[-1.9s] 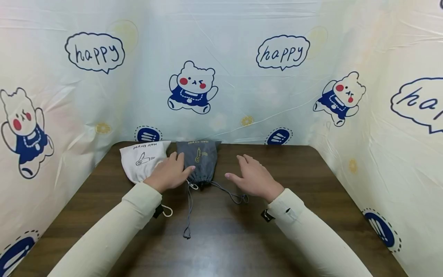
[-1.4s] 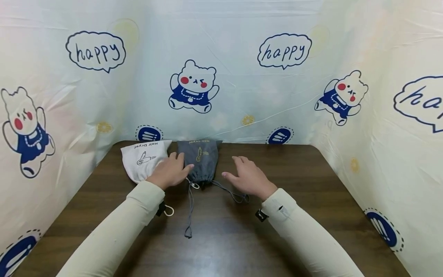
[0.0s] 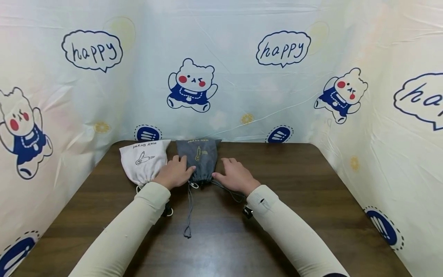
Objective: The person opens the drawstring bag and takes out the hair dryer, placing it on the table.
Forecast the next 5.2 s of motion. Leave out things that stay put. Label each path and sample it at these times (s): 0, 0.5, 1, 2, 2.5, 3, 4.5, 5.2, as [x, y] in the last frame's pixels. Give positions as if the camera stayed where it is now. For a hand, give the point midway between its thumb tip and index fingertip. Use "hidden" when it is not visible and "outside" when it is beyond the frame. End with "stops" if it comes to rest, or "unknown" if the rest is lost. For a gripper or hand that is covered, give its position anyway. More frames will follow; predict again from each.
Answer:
gray drawstring bag: [198, 158] [198, 158] [198, 158] [198, 157] [198, 157] [199, 158] [206, 166] [208, 169]
left hand: [183, 162] [183, 161] [184, 160] [190, 164] [191, 166] [193, 169] [199, 177] [203, 183]
right hand: [211, 167] [206, 166] [202, 165] [196, 165] [197, 167] [200, 171] [206, 177] [210, 184]

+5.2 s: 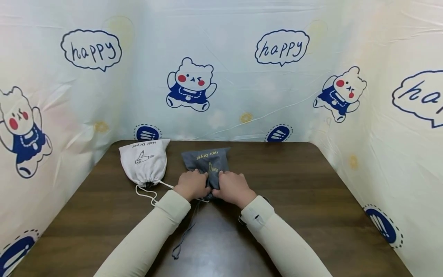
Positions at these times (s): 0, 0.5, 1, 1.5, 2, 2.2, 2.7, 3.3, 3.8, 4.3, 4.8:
gray drawstring bag: [208, 168] [211, 172] [213, 174] [214, 177] [215, 180] [215, 183] [216, 187] stops
left hand: [202, 182] [204, 186] [206, 189] [206, 193] [208, 196] [208, 199] [210, 203] [206, 209] [207, 226] [207, 219] [207, 217]
right hand: [209, 182] [211, 187] [214, 191] [215, 196] [217, 200] [218, 202] [219, 208] [226, 210] [229, 223] [227, 224] [232, 218]

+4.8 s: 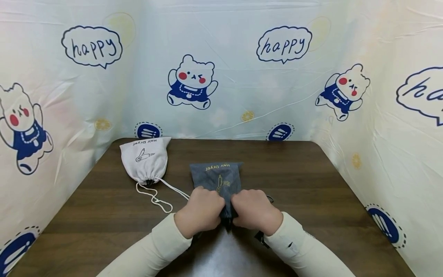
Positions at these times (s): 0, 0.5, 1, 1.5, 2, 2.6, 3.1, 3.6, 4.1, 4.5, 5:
gray drawstring bag: [219, 185] [218, 181] [222, 177] [225, 176] [226, 175] [226, 175] [226, 175] [227, 176] stops
left hand: [207, 215] [212, 208] [213, 197] [214, 189] [211, 182] [209, 181] [210, 180] [208, 180] [207, 179] stops
right hand: [232, 216] [234, 210] [234, 201] [232, 192] [232, 185] [233, 183] [233, 182] [234, 182] [235, 181] [236, 181] [238, 180]

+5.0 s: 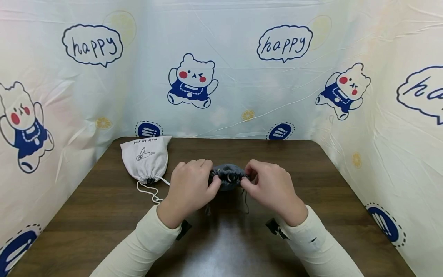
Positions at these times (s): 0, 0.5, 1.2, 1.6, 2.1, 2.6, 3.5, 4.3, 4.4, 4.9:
left hand: [205, 175] [204, 174] [200, 172] [199, 171] [199, 169] [197, 169] stops
right hand: [239, 178] [240, 178] [243, 176] [246, 175] [247, 173] stops

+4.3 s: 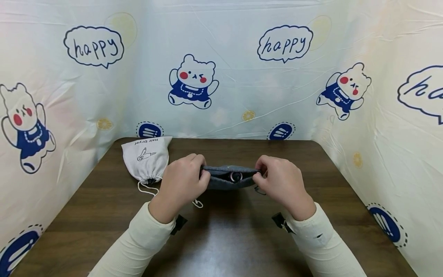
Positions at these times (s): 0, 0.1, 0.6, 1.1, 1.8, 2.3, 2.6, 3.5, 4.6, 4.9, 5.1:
gray drawstring bag: [230, 178] [230, 178] [231, 178] [231, 179] [231, 179] [231, 181] [230, 182] [230, 185] stops
pink and black hair dryer: [236, 177] [236, 177] [236, 178] [238, 179] [238, 182] [240, 185] [240, 189] [251, 197] [262, 208] stops
left hand: [196, 171] [196, 171] [196, 172] [196, 173] [196, 175] [198, 177] [199, 181] [213, 200] [230, 216] [233, 225] [233, 227]
right hand: [252, 173] [252, 173] [252, 174] [252, 176] [253, 179] [254, 182] [256, 185] [261, 183] [264, 184] [264, 190] [263, 191]

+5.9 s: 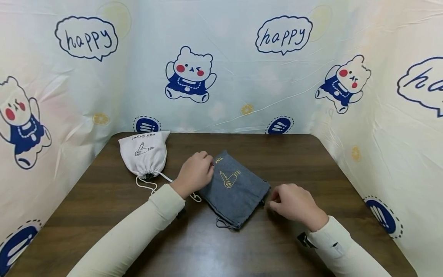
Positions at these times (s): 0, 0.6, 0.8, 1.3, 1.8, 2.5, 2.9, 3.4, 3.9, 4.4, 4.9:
pink and black hair dryer: [262, 203] hidden hidden hidden hidden hidden [268, 185] [269, 184] stops
left hand: [206, 167] [199, 167] [199, 168] [197, 171] [196, 174] stops
right hand: [265, 203] [259, 206] [260, 202] [263, 196] [261, 189] [262, 187] [264, 187] [267, 187] [269, 187] [272, 187] [274, 187]

